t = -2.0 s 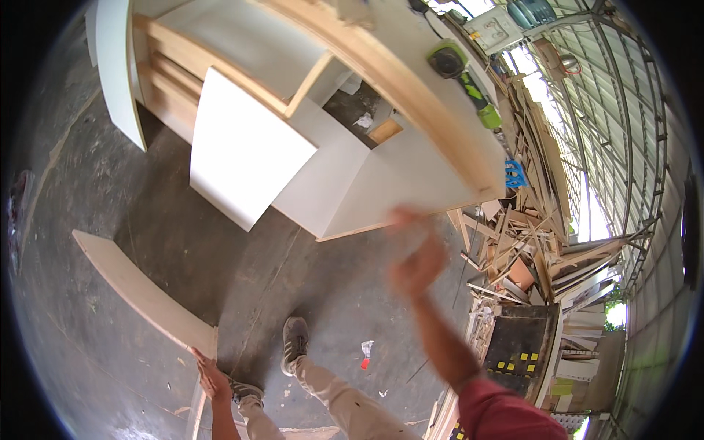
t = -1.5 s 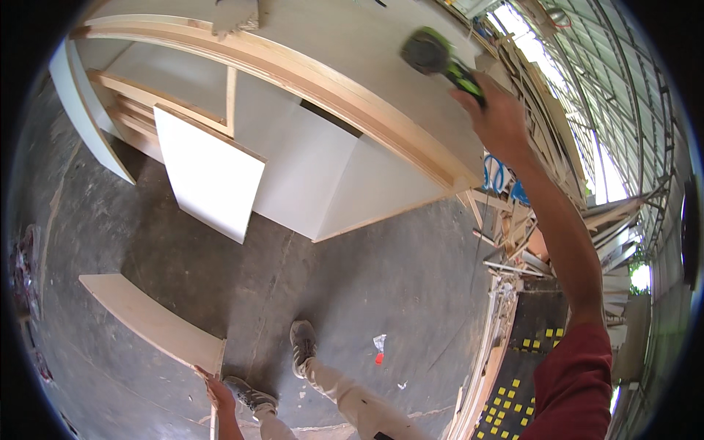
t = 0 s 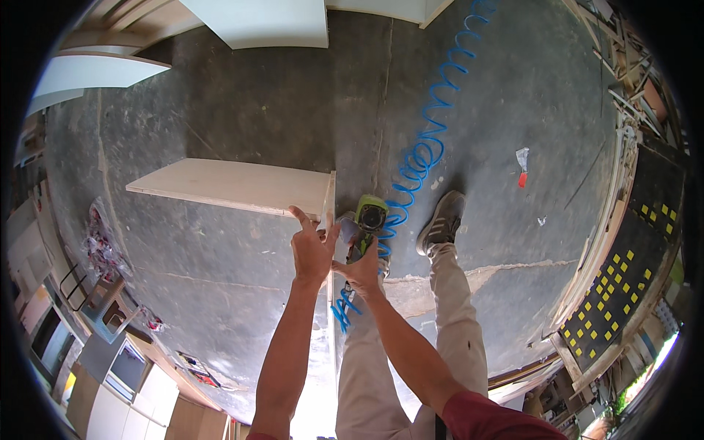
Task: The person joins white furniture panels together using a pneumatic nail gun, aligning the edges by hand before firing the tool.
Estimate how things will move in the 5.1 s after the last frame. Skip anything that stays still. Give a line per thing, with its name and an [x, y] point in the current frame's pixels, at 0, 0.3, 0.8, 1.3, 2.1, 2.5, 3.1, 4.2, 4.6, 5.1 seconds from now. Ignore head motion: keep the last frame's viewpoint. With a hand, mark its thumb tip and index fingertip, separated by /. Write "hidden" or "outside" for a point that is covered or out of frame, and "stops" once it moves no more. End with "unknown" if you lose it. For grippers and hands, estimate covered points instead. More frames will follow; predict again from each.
green pneumatic nail gun: [366, 225] [349, 226] [353, 221] [356, 214] [353, 203] [347, 207] [345, 203] [337, 206] [347, 203] [381, 214]
short plywood panel: [236, 187] [235, 188] [232, 182] [233, 189] [236, 193] [233, 189] [236, 189] [251, 186] stops
long white panel: [331, 302] [330, 303] [330, 287] [326, 284] [325, 275] [324, 275] [325, 277] [330, 273] [333, 268] [333, 268]
blue coiled air hose: [418, 159] [406, 150] [424, 156] [410, 145] [416, 144] [403, 144] [409, 147] [411, 152] [406, 142] [431, 152]
left hand: [336, 226]/[288, 209] [322, 231]/[296, 205] [305, 213]/[322, 201] [316, 205]/[334, 196] [311, 202]/[330, 189] [308, 206]/[324, 192] [306, 208]/[317, 199] [303, 217]/[311, 206] [300, 216]/[307, 206] [298, 211]/[304, 207]
right hand: [327, 260]/[356, 236] [319, 259]/[345, 239] [326, 259]/[350, 232] [327, 254]/[352, 224] [323, 246]/[347, 219] [319, 249]/[343, 221] [315, 251]/[342, 222] [307, 257]/[336, 220] [325, 236]/[349, 216] [385, 241]/[376, 230]

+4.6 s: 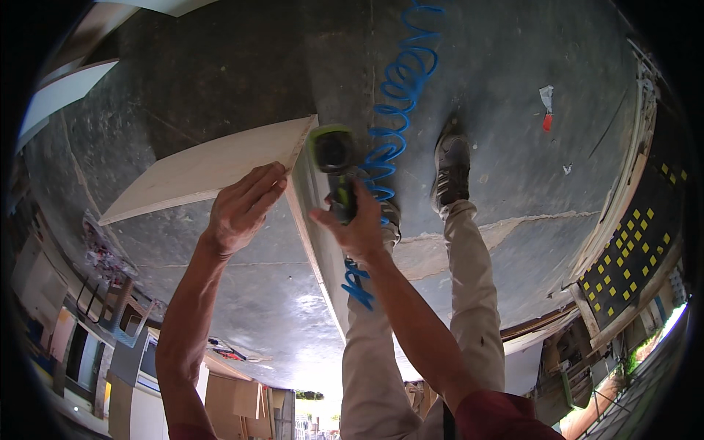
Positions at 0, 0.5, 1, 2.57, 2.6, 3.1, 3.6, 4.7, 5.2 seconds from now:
green pneumatic nail gun: [336, 165] [380, 178] [371, 185] stops
blue coiled air hose: [405, 79] [439, 89] [422, 88] [434, 93] [434, 93] [430, 91] [435, 90] [434, 95] [433, 96]
right hand: [311, 213]/[341, 181] [389, 213]/[376, 198] [387, 220]/[355, 202] [384, 213]/[357, 199] stops

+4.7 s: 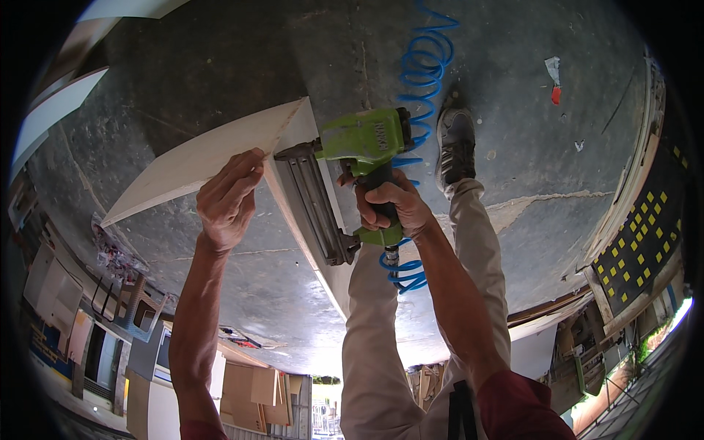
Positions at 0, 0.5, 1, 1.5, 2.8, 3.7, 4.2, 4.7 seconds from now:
green pneumatic nail gun: [357, 162] [361, 161] [366, 158] [358, 163] [645, 224] hidden hidden hidden
short plywood panel: [200, 161] [199, 159] [191, 163] [174, 172] stops
left hand: [258, 172]/[264, 169] [256, 171]/[263, 165] [254, 165]/[258, 137] [287, 200]/[224, 171] [565, 306]/[604, 267] unknown
right hand: [374, 195]/[345, 183] [376, 194]/[346, 181] [380, 189]/[354, 174] [364, 193]/[343, 177] [640, 266]/[623, 229] unknown

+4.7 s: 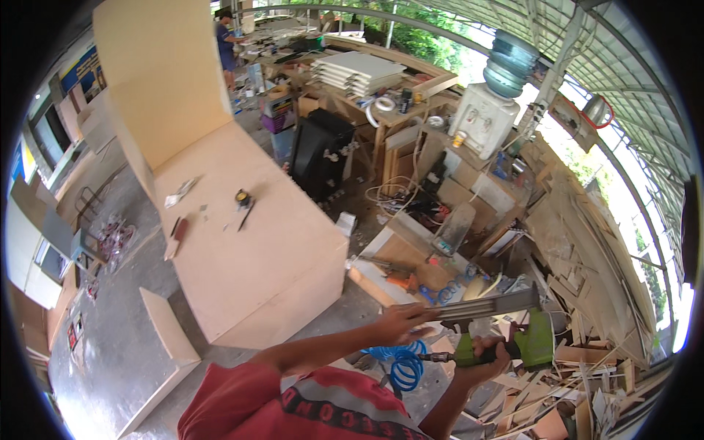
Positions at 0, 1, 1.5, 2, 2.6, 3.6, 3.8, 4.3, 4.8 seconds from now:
green pneumatic nail gun: [508, 338] [501, 231] [463, 212] [460, 202] [496, 256] hidden hidden [512, 294] [496, 258]
blue coiled air hose: [401, 361] [426, 291] [423, 260] [412, 236] [459, 238] [403, 278] [412, 276] [400, 274] [395, 257]
long gray nail strip: hidden hidden hidden hidden hidden hidden [349, 119] [345, 119] [325, 134]
short gray nail strip piece: [204, 207] [204, 207] [189, 222] [235, 168] [286, 195] hidden hidden hidden hidden
left hand: [428, 331]/[436, 313] [196, 235]/[190, 234] [184, 240]/[178, 239] [217, 192]/[214, 188] [261, 219]/[257, 217] [352, 115]/[350, 120] [349, 117]/[346, 122] [342, 118]/[341, 120] [330, 138]/[328, 132]
right hand: [502, 345]/[508, 326] [492, 239]/[489, 242] [460, 219]/[460, 222] [455, 210]/[453, 211] [491, 266]/[489, 268] [498, 308]/[497, 307] [496, 308]/[497, 308] [493, 305]/[494, 307] [489, 271]/[484, 271]

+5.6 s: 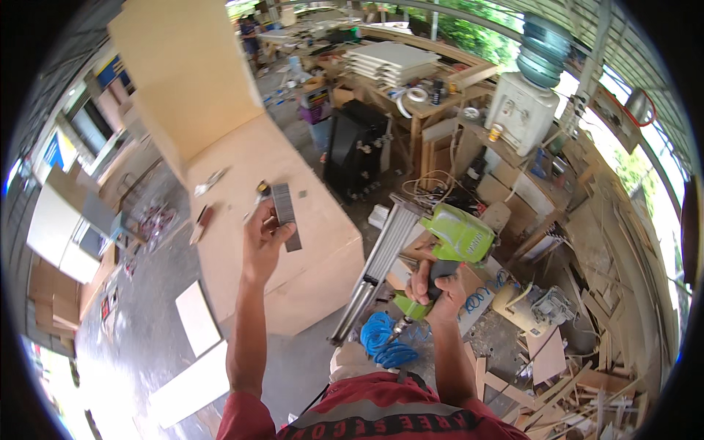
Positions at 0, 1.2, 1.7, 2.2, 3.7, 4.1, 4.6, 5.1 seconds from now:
green pneumatic nail gun: [438, 251] outside [134, 429] [128, 414] [163, 395] [238, 389] [285, 393] [270, 394]
long white panel: [192, 385] [192, 385] [192, 385] [192, 385] [192, 385] [192, 385] [192, 385] [218, 382]
blue coiled air hose: [385, 339] outside outside outside [153, 399] [237, 408] [291, 409] [284, 398]
long gray nail strip: [286, 217] outside hidden hidden hidden hidden hidden hidden
left hand: [291, 226]/[285, 200] outside outside/[130, 435] [135, 422]/[128, 414] [143, 392]/[156, 387] [192, 405]/[199, 410] [201, 407]/[207, 417] [201, 408]/[210, 415]
right hand: [441, 282]/[422, 247] outside [147, 436]/[149, 438] [138, 420]/[140, 424] [170, 402]/[172, 392] [240, 399]/[246, 395] [284, 400]/[292, 398] [258, 372]/[268, 367]

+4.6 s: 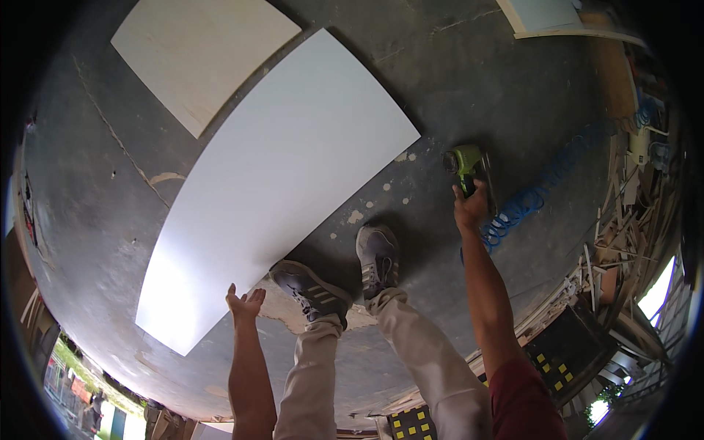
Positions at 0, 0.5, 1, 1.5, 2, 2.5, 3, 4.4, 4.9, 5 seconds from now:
short plywood panel: [201, 49] [201, 49] [201, 49] [201, 49] [201, 49] [191, 50] [196, 45] [185, 34] outside outside
long white panel: [269, 187] [271, 194] [263, 203] [218, 199] [225, 144] [229, 131] [231, 123] [245, 180] [212, 117] [217, 116]
blue coiled air hose: [517, 209] [531, 188] stops
left hand: [231, 283]/[247, 292] [233, 284]/[252, 285] [224, 301]/[230, 298] [132, 301]/[139, 303] [162, 130]/[161, 146] [202, 102]/[189, 134] [200, 107]/[193, 127] [186, 104]/[185, 121] [156, 14]/[155, 22] outside/[169, 10]
right hand: [455, 186]/[474, 180] [394, 125]/[420, 109] [416, 103]/[422, 96] [372, 46]/[394, 42] [301, 27]/[333, 15] [279, 13]/[324, 0] outside [287, 34]/[301, 37] [165, 20]/[277, 9] [139, 42]/[270, 13]

